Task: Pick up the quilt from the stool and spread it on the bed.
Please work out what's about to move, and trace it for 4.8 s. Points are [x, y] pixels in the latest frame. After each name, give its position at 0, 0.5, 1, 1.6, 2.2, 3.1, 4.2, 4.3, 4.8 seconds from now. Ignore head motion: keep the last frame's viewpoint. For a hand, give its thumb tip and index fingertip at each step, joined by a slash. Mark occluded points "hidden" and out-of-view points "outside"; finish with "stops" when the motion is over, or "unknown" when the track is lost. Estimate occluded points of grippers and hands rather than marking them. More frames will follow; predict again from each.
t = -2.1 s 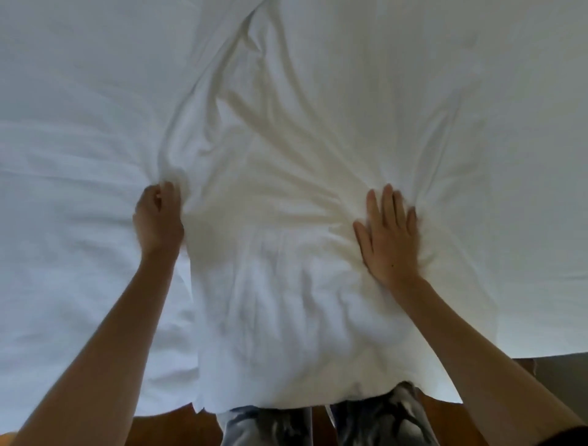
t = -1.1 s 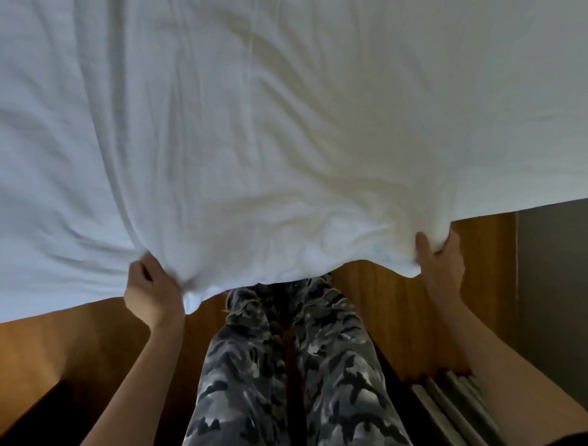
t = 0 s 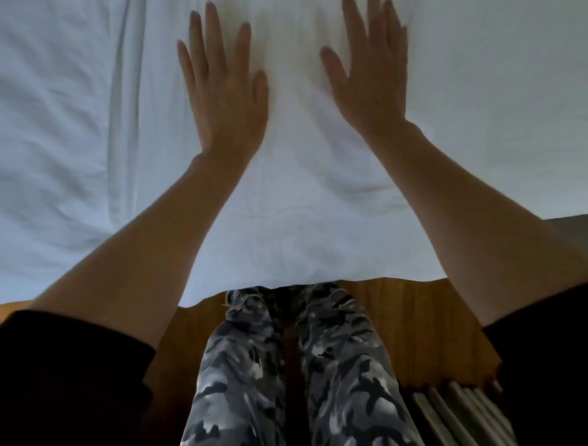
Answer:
white quilt: [276, 147] [199, 86] outside stops
left hand: [253, 72]/[240, 31] [186, 212]/[156, 182] outside unknown
right hand: [329, 46]/outside [251, 299]/[234, 251] outside/[337, 336] unknown

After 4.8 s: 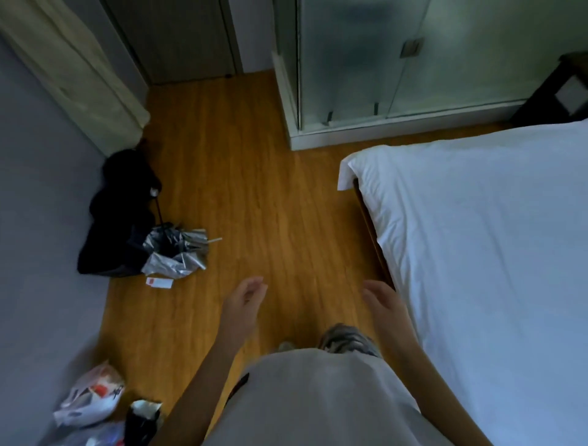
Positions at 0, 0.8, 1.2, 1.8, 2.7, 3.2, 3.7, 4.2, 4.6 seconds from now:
white quilt: [492, 267] [492, 267] [492, 267] [492, 267] [492, 267] [492, 267] [492, 267] outside outside
left hand: [264, 287]/[268, 280] [261, 98]/[262, 99] [292, 59]/[294, 59] [379, 36]/[382, 36] outside outside outside outside outside
right hand: [362, 291]/[358, 284] [330, 88]/[328, 92] [337, 73]/[337, 77] [406, 53]/[407, 54] [573, 26]/[573, 31] outside outside outside outside

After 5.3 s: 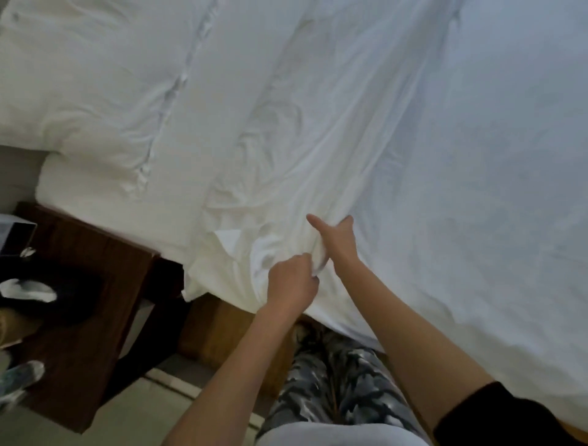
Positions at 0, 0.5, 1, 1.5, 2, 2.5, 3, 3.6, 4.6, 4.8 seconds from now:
white quilt: [413, 175] [439, 209] [403, 215] [392, 235] [391, 255] [389, 263] [389, 263] [325, 216] [336, 217] [374, 209]
left hand: [310, 269]/[308, 267] [372, 375]/[366, 354] [264, 288]/[264, 275] [318, 300]/[327, 277] [363, 308]/[377, 295] [358, 317]/[372, 303] [240, 199]/[229, 181] [218, 264]/[213, 268] [198, 256]/[196, 256] [232, 216]/[228, 209]
right hand: [308, 215]/[334, 215] [388, 312]/[404, 291] [366, 301]/[382, 297] [382, 312]/[381, 313] [401, 336]/[397, 345] [407, 374]/[410, 367] [337, 238]/[350, 222] [294, 256]/[303, 239] [282, 204]/[292, 186] [241, 279]/[236, 262]

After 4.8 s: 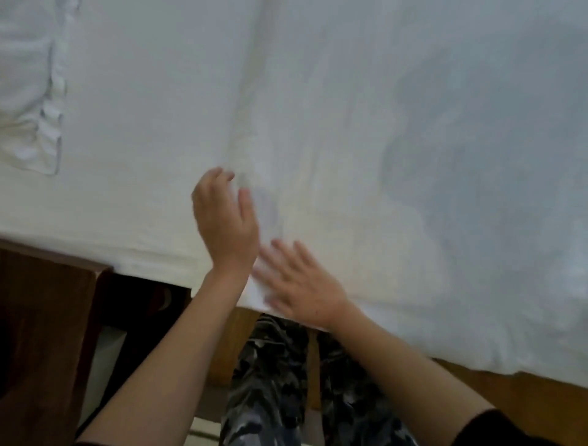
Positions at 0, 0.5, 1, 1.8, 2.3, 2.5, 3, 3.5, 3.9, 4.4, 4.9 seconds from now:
left hand: [240, 188]/[230, 175] [421, 70]/[414, 31] [500, 169]/[505, 135] [294, 62]/[269, 33] [255, 226]/[228, 203] [241, 265]/[213, 242] [406, 260]/[385, 223] outside outside outside/[586, 154] outside
right hand: [267, 297]/[253, 267] [493, 58]/[519, 13] [576, 143]/outside [558, 94]/[585, 83] [500, 277]/[523, 256] [484, 316]/[509, 293] [527, 262]/[545, 240] outside outside outside outside

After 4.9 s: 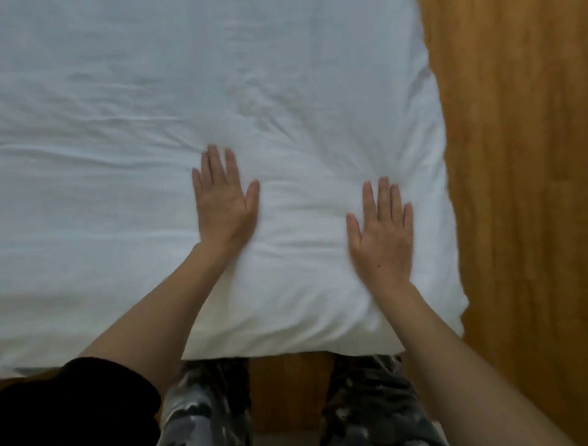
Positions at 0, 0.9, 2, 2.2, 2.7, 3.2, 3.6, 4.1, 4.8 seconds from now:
white quilt: [230, 138] [277, 209] [298, 208] [260, 180] [129, 59] stops
left hand: [253, 182]/[227, 155] [401, 341]/[425, 308] [442, 341]/[440, 337] [388, 321]/[392, 309] outside unknown
right hand: [350, 215]/[368, 186] [411, 340]/[413, 333] [437, 270]/[428, 253] [434, 325]/[410, 337] outside unknown

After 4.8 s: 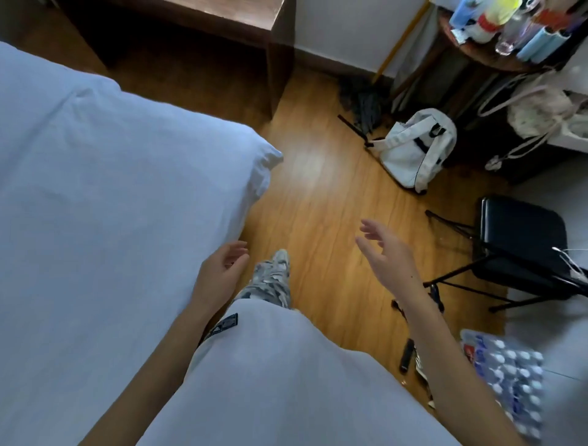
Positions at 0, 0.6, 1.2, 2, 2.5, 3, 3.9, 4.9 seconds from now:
white quilt: [106, 230] [106, 230] [106, 230] [106, 230] [106, 230] [55, 145] [69, 148] [13, 132]
left hand: [245, 256]/[248, 245] [272, 38]/[273, 37] outside outside [33, 38]/[33, 44] [65, 98]/[69, 106] [94, 96]/[100, 95] [52, 109]/[61, 123]
right hand: [357, 235]/[360, 218] [365, 42]/[365, 40] outside outside outside outside [10, 119]/outside outside

